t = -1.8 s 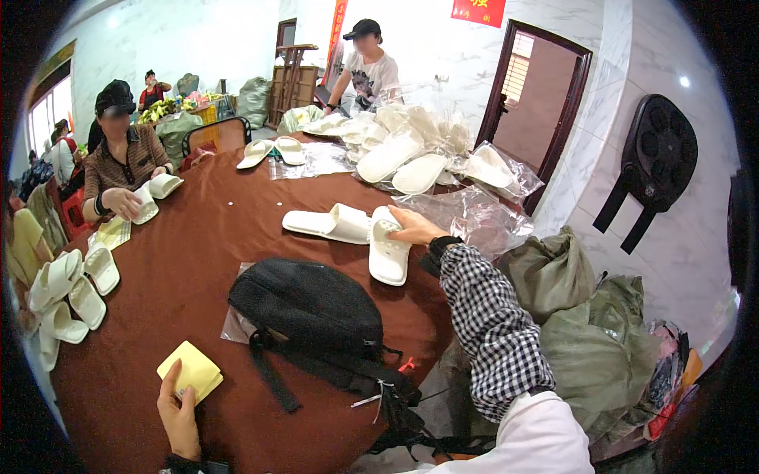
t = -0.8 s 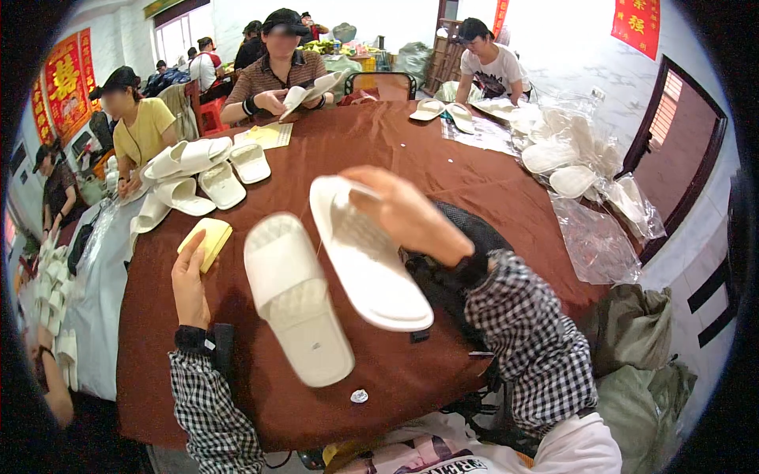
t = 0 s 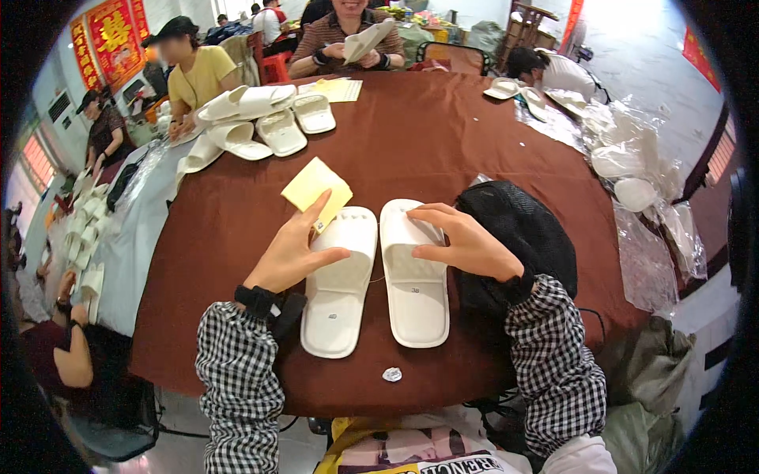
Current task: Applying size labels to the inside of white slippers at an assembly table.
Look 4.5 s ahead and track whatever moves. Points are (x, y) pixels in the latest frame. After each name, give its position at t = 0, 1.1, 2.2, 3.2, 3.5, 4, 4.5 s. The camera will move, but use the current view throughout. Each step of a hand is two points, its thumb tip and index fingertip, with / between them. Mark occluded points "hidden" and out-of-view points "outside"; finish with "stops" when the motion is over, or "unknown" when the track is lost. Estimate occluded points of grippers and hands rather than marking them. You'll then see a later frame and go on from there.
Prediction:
yellow size label sheets: (317, 192) (307, 189) (308, 191) (307, 191) (304, 181) (346, 201) (381, 224)
white slipper: (414, 274) (397, 250) stops
small size sticker (40): (332, 316) hidden (351, 303) (392, 374) stops
small size sticker (42): hidden hidden hidden hidden hidden (338, 232) (368, 253)
left hand: (347, 254)/(328, 192) (346, 242)/(319, 187) (348, 243)/(318, 187) (345, 241)/(318, 184) (328, 219)/(316, 182) (352, 239)/(354, 191) (372, 267)/(377, 201)
right hand: (417, 253)/(413, 216) (378, 310)/(357, 300) (359, 300)/(361, 292) (402, 378)/(406, 364) (397, 376)/(401, 359) (395, 375)/(389, 355) (394, 267)/(393, 249)

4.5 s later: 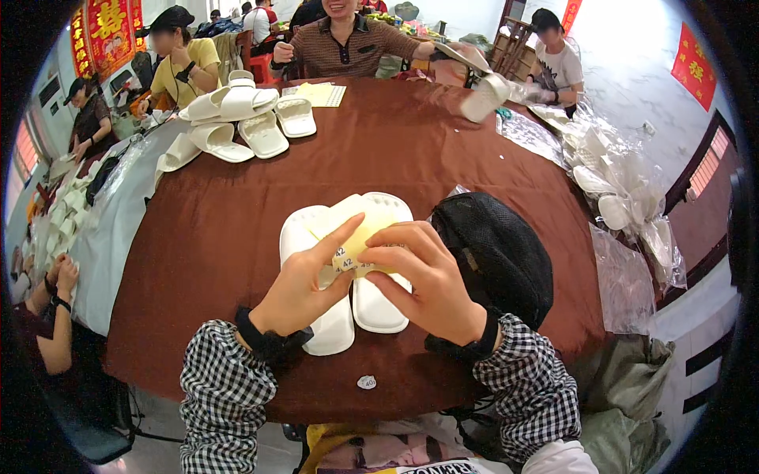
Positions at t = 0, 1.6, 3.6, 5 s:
yellow size label sheets: (362, 235) (264, 197) (266, 201) (259, 195)
small size sticker (42): (347, 263) (323, 299) stops
left hand: (352, 277)/(358, 212) (262, 212)/(250, 175) (266, 215)/(258, 181) (253, 207)/(265, 181)
right hand: (374, 278)/(374, 260) (332, 293)/(337, 288) (368, 320)/(335, 298) (367, 324)/(328, 298)

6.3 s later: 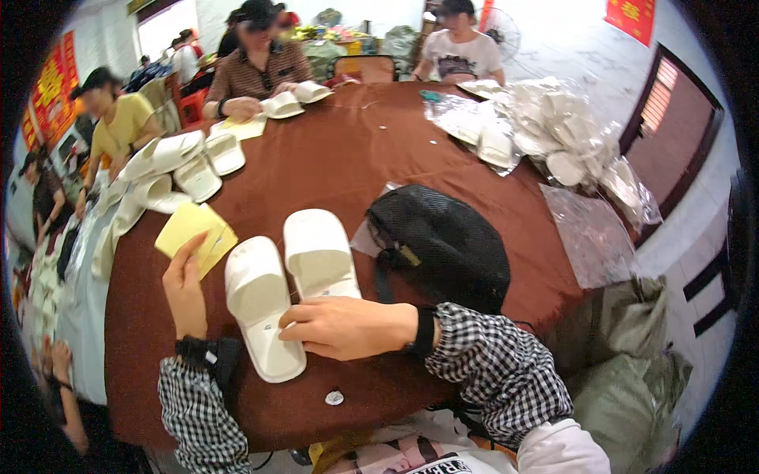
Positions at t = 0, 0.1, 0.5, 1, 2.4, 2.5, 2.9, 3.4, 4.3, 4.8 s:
yellow size label sheets: (196, 238) (195, 234) (219, 237) (192, 236) (228, 282) (193, 278) (111, 283) (150, 231) (208, 163) (173, 181)
white slipper: (321, 267) (321, 267) (321, 269) (311, 297) (211, 257) (181, 252) (112, 267) (106, 288) stops
white slipper: (263, 308) (263, 308) (266, 308) (249, 290) (164, 296) (142, 297) (102, 294) (98, 322) stops
pile of white slippers: (168, 173) (168, 173) (168, 173) (168, 173) (168, 173) (168, 173) (168, 173) (168, 173) (172, 171) (153, 189)
small size sticker (42): (267, 327) (267, 327) (266, 324) (250, 305) hidden hidden hidden hidden hidden hidden
left hand: (193, 258)/(204, 236) (194, 260)/(203, 235) (241, 287)/(231, 235) (229, 267)/(202, 226) (222, 324)/(218, 272) (192, 317)/(186, 271) (112, 315)/(99, 283) (159, 263)/(146, 225) (214, 194)/(205, 176) (174, 209)/(171, 210)
right hand: (316, 344)/(288, 329) (313, 326)/(297, 316) (336, 271)/(319, 254) (324, 299)/(312, 274) (327, 258)/(325, 262) (327, 261)/(325, 264) (323, 272)/(321, 272) (323, 273)/(321, 274) (314, 303)/(312, 302) (322, 301)/(318, 299)

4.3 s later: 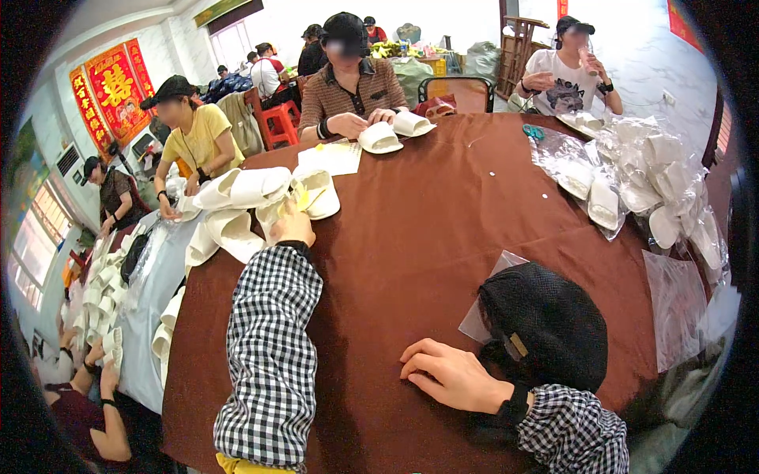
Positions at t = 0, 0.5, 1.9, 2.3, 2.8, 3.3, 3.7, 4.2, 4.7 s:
yellow size label sheets: (296, 198) (256, 210) (202, 256) (165, 283) (306, 311) (383, 353) (382, 345) (380, 345) (376, 346)
pile of white slippers: (255, 207) (233, 219) (177, 252) (170, 256) (172, 264) stops
white slipper: (602, 203) (602, 203) (602, 203) (602, 203) (602, 203) (602, 203) (588, 178) (615, 192) (588, 264)
white slipper: (574, 177) (574, 177) (574, 177) (574, 177) (574, 177) (574, 177) (571, 175) (604, 205) (550, 234)
clear plastic bag: (586, 187) (586, 187) (586, 187) (586, 187) (586, 187) (580, 185) (577, 170) (611, 156) (565, 234)
left hand: (302, 231)/(292, 210) (256, 240)/(252, 239) (207, 271)/(214, 255) (188, 281)/(189, 269) (302, 350)/(318, 336) (380, 389)/(400, 374) (380, 371)/(395, 357) (384, 371)/(402, 357) (384, 373)/(401, 357)
right hand: (410, 379)/(408, 376) (420, 379)/(415, 375) (409, 371)/(409, 370) (399, 372)/(399, 369) (563, 257)/(553, 241) (599, 219)/(598, 214) (605, 166)/(600, 161) (641, 52)/(630, 35) (652, 205)/(648, 205)

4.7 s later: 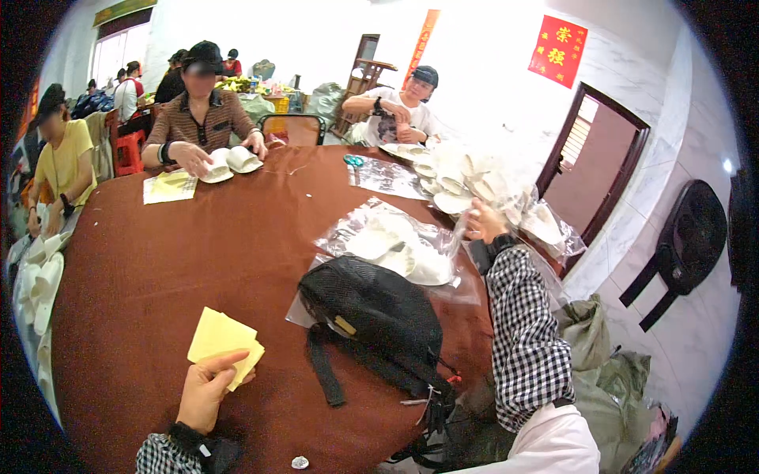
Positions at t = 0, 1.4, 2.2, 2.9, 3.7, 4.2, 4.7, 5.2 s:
yellow size label sheets: (225, 346) (237, 337) (224, 343) (225, 344) (224, 345) (207, 331) (146, 319) (160, 328)
white slipper: (417, 262) (463, 263) (463, 263) (463, 263) (433, 257) (410, 179) (278, 328) (281, 351)
white slipper: (375, 239) (440, 240) (440, 240) (440, 240) (440, 240) (391, 237) (209, 354) (221, 371)
clear plastic bag: (394, 242) (548, 191) (522, 273) (525, 274) (519, 278) stops
left hand: (239, 371)/(251, 355) (241, 362)/(252, 346) (229, 367)/(237, 348) (229, 368)/(241, 352) (230, 367)/(240, 351) (219, 349)/(227, 329) (196, 362)/(169, 304) (203, 375)/(176, 327)
right hand: (477, 204)/(476, 207) (613, 184)/(609, 164) (543, 297)/(545, 300) (499, 288)/(501, 282) (423, 259)/(428, 260) (426, 162)/(436, 150) (297, 290)/(300, 264) (298, 349)/(302, 340)

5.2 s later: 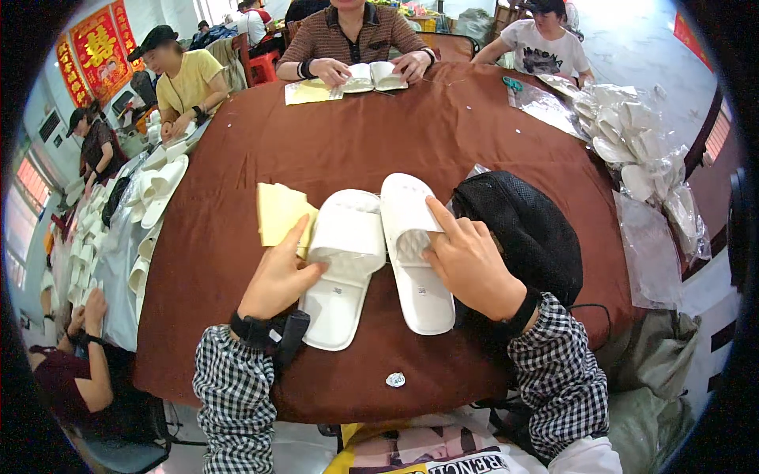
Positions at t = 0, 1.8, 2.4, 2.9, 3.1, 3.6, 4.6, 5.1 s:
yellow size label sheets: (286, 218) (290, 207) (287, 207) (267, 200) (267, 201) (298, 214) (405, 247) (402, 240)
white slipper: (417, 252) (406, 273) stops
white slipper: (342, 268) (334, 281) (331, 286) (334, 279) stops
small size sticker: (421, 292) (410, 302) (398, 364) (397, 378) (397, 381) (391, 381) (399, 379) (399, 379)
left hand: (321, 269)/(303, 220) (333, 283)/(312, 208) (331, 275)/(308, 209) (296, 227)/(294, 201) (288, 220)/(293, 199) (311, 237)/(324, 219) (400, 291)/(390, 215) (403, 288)/(397, 237)
right hand: (430, 257)/(436, 249) (423, 303)/(426, 294) (411, 360)/(410, 350) (414, 387)/(414, 378) (415, 387)/(414, 376) (405, 380)/(405, 367) (434, 245)/(433, 195) (435, 239)/(432, 226)

